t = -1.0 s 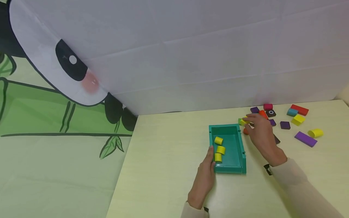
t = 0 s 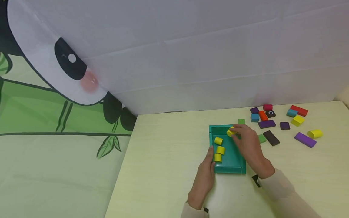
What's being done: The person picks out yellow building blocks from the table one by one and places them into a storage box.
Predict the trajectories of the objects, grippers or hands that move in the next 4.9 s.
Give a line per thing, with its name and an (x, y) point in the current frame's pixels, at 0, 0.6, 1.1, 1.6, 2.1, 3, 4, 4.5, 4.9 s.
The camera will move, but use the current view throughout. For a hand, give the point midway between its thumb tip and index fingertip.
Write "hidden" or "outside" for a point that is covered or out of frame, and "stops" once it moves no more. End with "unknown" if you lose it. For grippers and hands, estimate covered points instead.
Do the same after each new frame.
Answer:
yellow cylinder block: (231, 131) (227, 136) (225, 139) (224, 142) (223, 143) (223, 143) (232, 147) stops
right hand: (226, 133) (221, 137) (220, 139) (219, 140) (218, 142) (218, 141) (228, 131) (248, 123) (267, 121)

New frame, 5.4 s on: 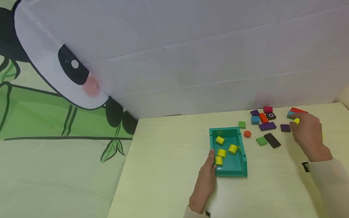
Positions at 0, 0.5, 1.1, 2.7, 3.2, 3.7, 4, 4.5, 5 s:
yellow cube block: (297, 122) (298, 122) (297, 122) (289, 120) (271, 121) (258, 124) (251, 127) (240, 134) (234, 143)
right hand: (285, 119) (291, 120) (292, 122) (283, 118) (266, 120) (251, 124) (245, 127) (234, 135) (227, 143)

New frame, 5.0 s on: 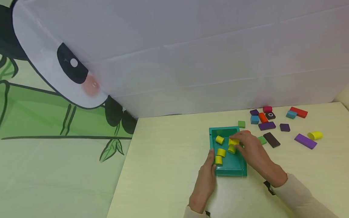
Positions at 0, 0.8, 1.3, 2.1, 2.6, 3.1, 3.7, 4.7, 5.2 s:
yellow cube block: (233, 142) (230, 153) (227, 155) (224, 154) (224, 152) (225, 152) stops
right hand: (226, 142) (221, 153) (220, 153) (218, 152) (217, 150) (217, 150) (221, 144) (259, 127) (281, 125)

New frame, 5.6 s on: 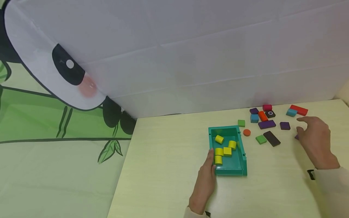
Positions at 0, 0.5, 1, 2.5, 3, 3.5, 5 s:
yellow cylinder block: (316, 133) (316, 133) (315, 132) (293, 128) (273, 130) (257, 133) (227, 160)
right hand: (293, 124) (306, 127) (309, 130) (284, 128) (265, 130) (250, 133) (220, 159)

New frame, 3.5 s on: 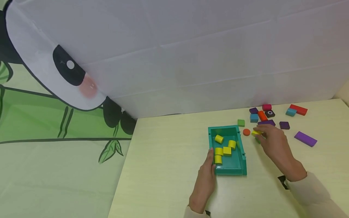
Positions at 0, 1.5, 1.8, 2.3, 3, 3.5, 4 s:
yellow cylinder block: (256, 133) (227, 159) (226, 160) stops
right hand: (250, 133) (219, 159) stops

